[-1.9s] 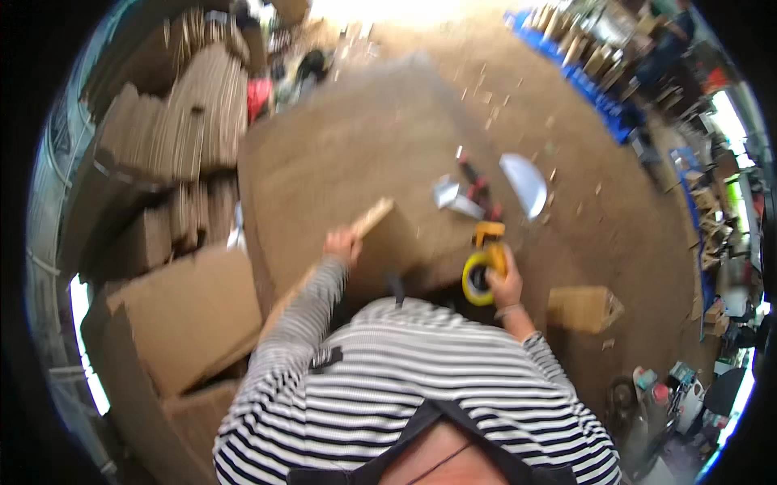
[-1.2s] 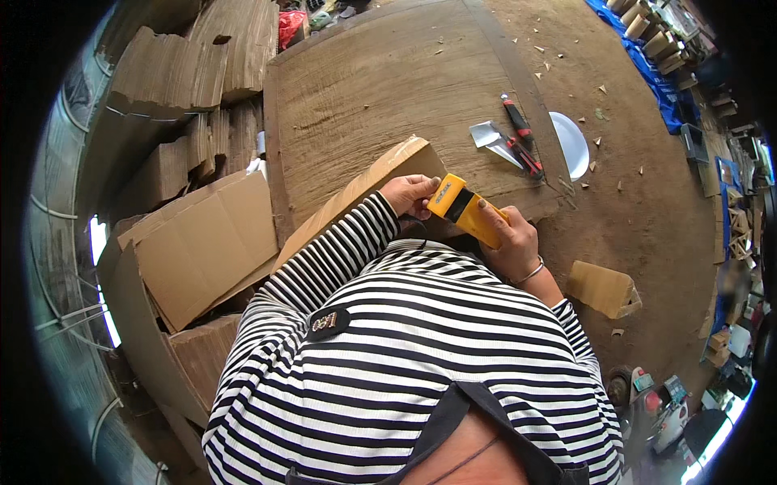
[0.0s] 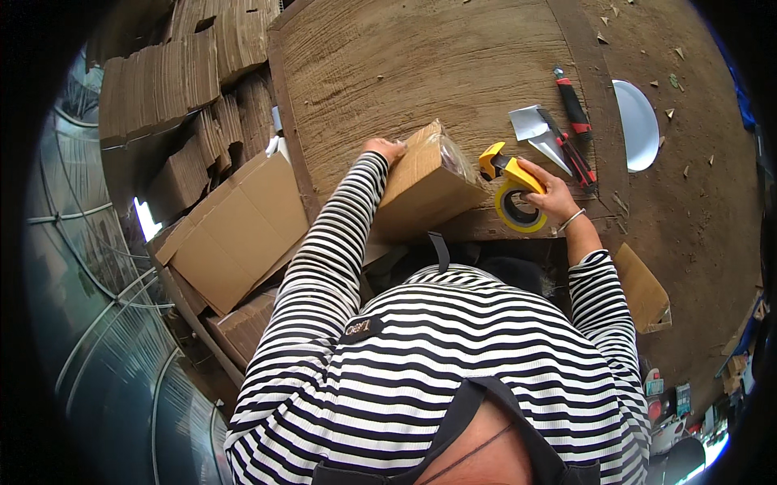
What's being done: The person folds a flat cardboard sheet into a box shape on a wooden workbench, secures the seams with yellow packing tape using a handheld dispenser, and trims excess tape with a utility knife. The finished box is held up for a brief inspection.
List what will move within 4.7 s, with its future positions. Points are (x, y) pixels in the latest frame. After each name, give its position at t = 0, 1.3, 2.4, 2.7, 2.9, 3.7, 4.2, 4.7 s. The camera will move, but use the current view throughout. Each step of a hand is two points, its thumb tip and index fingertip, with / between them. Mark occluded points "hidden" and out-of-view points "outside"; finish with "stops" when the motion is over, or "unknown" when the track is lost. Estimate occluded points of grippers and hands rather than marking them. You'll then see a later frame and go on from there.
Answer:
triangular cardboard box: (413, 194) (435, 201) (409, 196) (408, 205) (408, 205) (408, 205) (413, 196) (435, 199)
yellow tape dispenser: (515, 188) (513, 252) (509, 257) (501, 234) (501, 212) (489, 146) (486, 159) (502, 203)
left hand: (405, 144)/(393, 151) (447, 163)/(447, 145) (460, 212)/(463, 210) (474, 199)/(479, 207) (448, 174)/(452, 181) (375, 147)/(365, 151) (396, 212)/(375, 180) (450, 172)/(447, 148)
right hand: (526, 197)/(519, 161) (518, 263)/(526, 231) (509, 271)/(525, 240) (516, 263)/(517, 231) (525, 239)/(521, 201) (506, 152)/(484, 120) (499, 163)/(480, 133) (510, 209)/(504, 176)

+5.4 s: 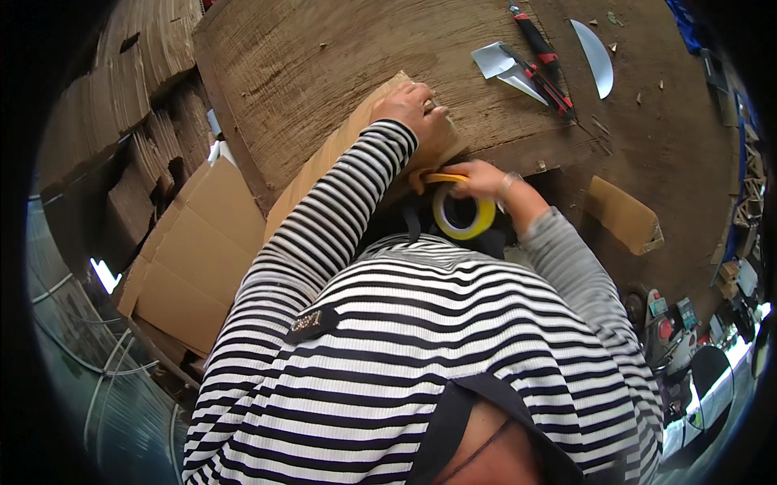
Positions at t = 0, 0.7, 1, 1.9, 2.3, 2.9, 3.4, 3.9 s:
triangular cardboard box: (352, 158) (352, 157) (399, 151) (371, 180) (362, 191) (362, 191) (362, 191) (391, 156)
yellow tape dispenser: (455, 200) (522, 216) (503, 149) (526, 151) (521, 240) (470, 240) (433, 189) (456, 184)
left hand: (441, 110)/(426, 93) (408, 201)/(421, 196) (376, 92)/(374, 98) (393, 135)/(374, 113) (431, 158)/(447, 150) (358, 145)/(371, 144) (343, 65)/(350, 69) (387, 87)/(389, 89)
right hand: (457, 210)/(446, 187) (525, 224)/(546, 196) (504, 165)/(537, 137) (528, 164)/(556, 136) (528, 257)/(550, 244) (505, 261)/(488, 243) (466, 226)/(445, 174) (482, 216)/(464, 169)

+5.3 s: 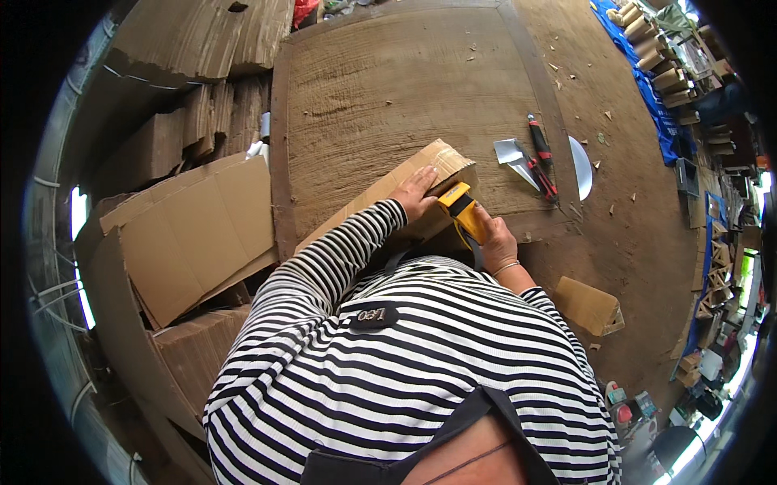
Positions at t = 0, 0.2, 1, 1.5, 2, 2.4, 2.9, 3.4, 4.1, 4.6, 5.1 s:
triangular cardboard box: (382, 204) (381, 203) (387, 226) (405, 231) (400, 188) (375, 139) (352, 135) (348, 99) (363, 137) (398, 204) (384, 226)
yellow tape dispenser: (464, 215) (458, 206) (460, 219) (461, 222) (453, 209) (431, 189) (403, 146) (417, 173) (458, 210) (515, 223) (469, 185)
left hand: (428, 195)/(428, 170) (420, 188)/(422, 165) (412, 185)/(412, 163) (415, 186)/(414, 162) (410, 120)/(390, 130) (372, 89)/(358, 99) (391, 96)/(368, 103) (351, 46)/(333, 63) (384, 98)/(381, 93) (394, 202)/(378, 158) (321, 276)/(299, 259)
right hand: (474, 236)/(472, 206) (469, 227)/(468, 202) (457, 244)/(461, 212) (463, 250)/(462, 219) (455, 246)/(458, 212) (438, 221)/(434, 188) (406, 179)/(401, 147) (421, 206)/(421, 174) (458, 223)/(464, 203) (515, 232)/(535, 207) (466, 192)/(488, 169)

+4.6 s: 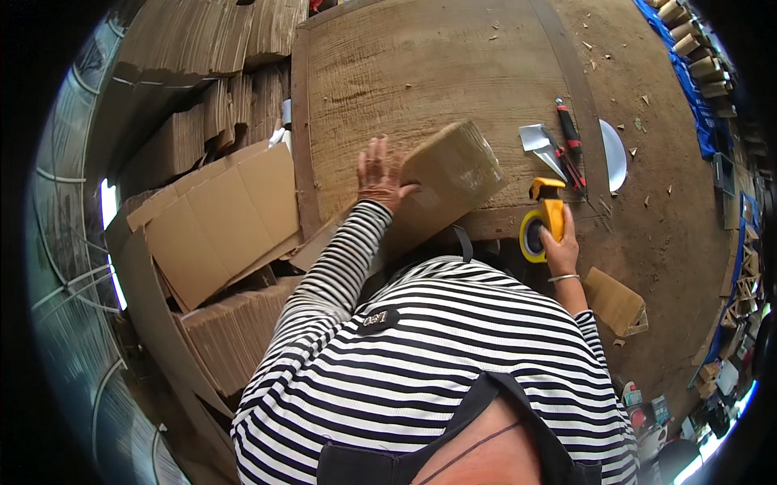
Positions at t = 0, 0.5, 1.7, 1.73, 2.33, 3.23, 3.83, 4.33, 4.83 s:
triangular cardboard box: (419, 196) (407, 215) (440, 160) (440, 159) (407, 198) (427, 162) (427, 164) (432, 163) (425, 168)
yellow tape dispenser: (543, 221) (496, 178) (568, 210) (566, 206) (484, 124) (517, 86) (531, 86) stops
small cardboard scrap: hidden hidden hidden hidden hidden (462, 145) (535, 139) (533, 216) (533, 216)
left hand: (420, 191)/(403, 147) (347, 259)/(326, 241) (354, 102)/(346, 99) (352, 100)/(342, 99) (304, 209)/(299, 211) (417, 167)/(414, 135) (412, 170)/(411, 136) (413, 170)/(409, 138) (425, 166)/(418, 140)
right hand: (542, 229)/(565, 205) (493, 185)/(517, 161) (580, 232)/(589, 208) (575, 228)/(585, 204) (485, 127)/(505, 117) (520, 87)/(530, 80) (551, 119)/(547, 120) (559, 184)/(565, 171) (558, 174)/(567, 167)

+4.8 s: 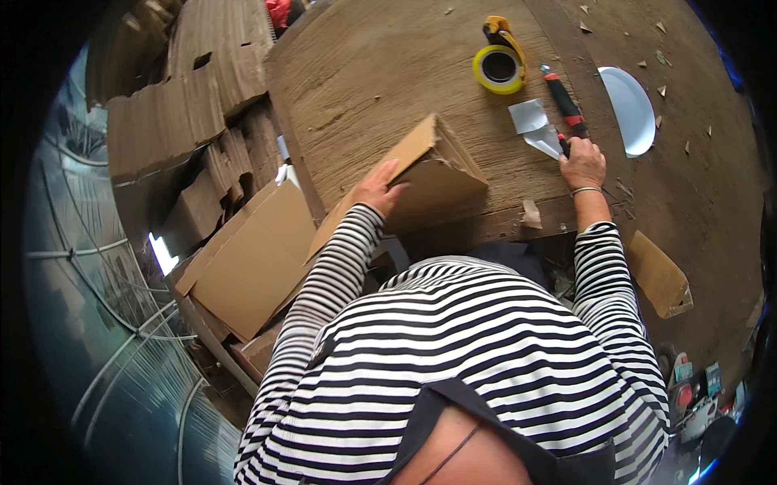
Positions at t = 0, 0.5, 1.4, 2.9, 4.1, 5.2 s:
triangular cardboard box: (407, 188) (402, 192) (392, 196) (397, 190) (395, 188) (399, 181)
slim red and black utility knife: (565, 145) (464, 211) (433, 184) (447, 179) (467, 145) (461, 193)
left hand: (405, 188)/(393, 160) (404, 185)/(397, 159) (423, 177)/(413, 159) (425, 178)/(413, 157) (416, 187)/(403, 161) (405, 205)/(398, 170)
right hand: (561, 154)/(570, 144) (471, 213)/(475, 194) (459, 187)/(462, 181) (479, 181)/(476, 179) (461, 141)/(475, 136) (446, 210)/(451, 204)

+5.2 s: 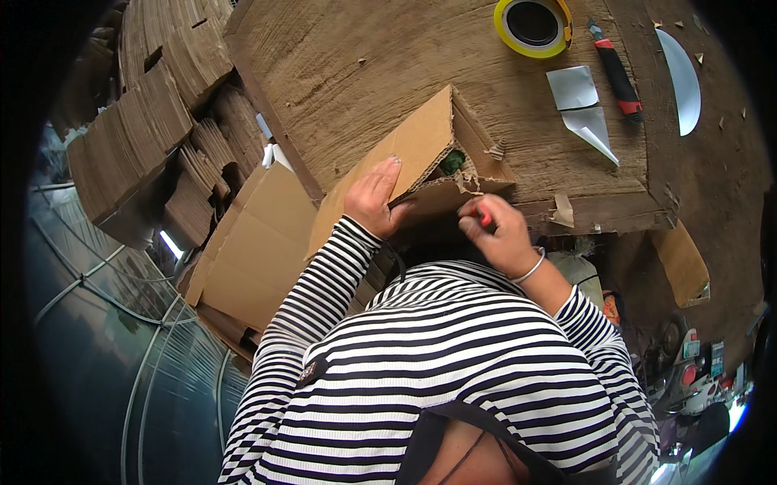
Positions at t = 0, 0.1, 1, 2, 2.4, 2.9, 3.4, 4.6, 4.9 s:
triangular cardboard box: (401, 176) (397, 176) (416, 179) (432, 204) (425, 208) (426, 205) (448, 191) (432, 176) (441, 171)
slim red and black utility knife: (483, 216) (493, 194) (501, 172) (547, 217) (497, 192) (504, 186) (531, 134) (564, 185) (511, 165)
left hand: (411, 203)/(398, 163) (411, 203)/(398, 164) (371, 148)/(372, 145) (420, 239)/(401, 208) (456, 208)/(427, 167) (459, 208)/(430, 166) (425, 173)/(429, 152) (392, 212)/(373, 190) (447, 175)/(426, 132)
right hand: (462, 223)/(468, 212) (477, 205)/(488, 190) (472, 166)/(483, 160) (531, 218)/(550, 205) (518, 205)/(516, 202) (528, 189)/(529, 188) (502, 137)/(532, 125) (554, 185)/(567, 179) (527, 182)/(529, 172)

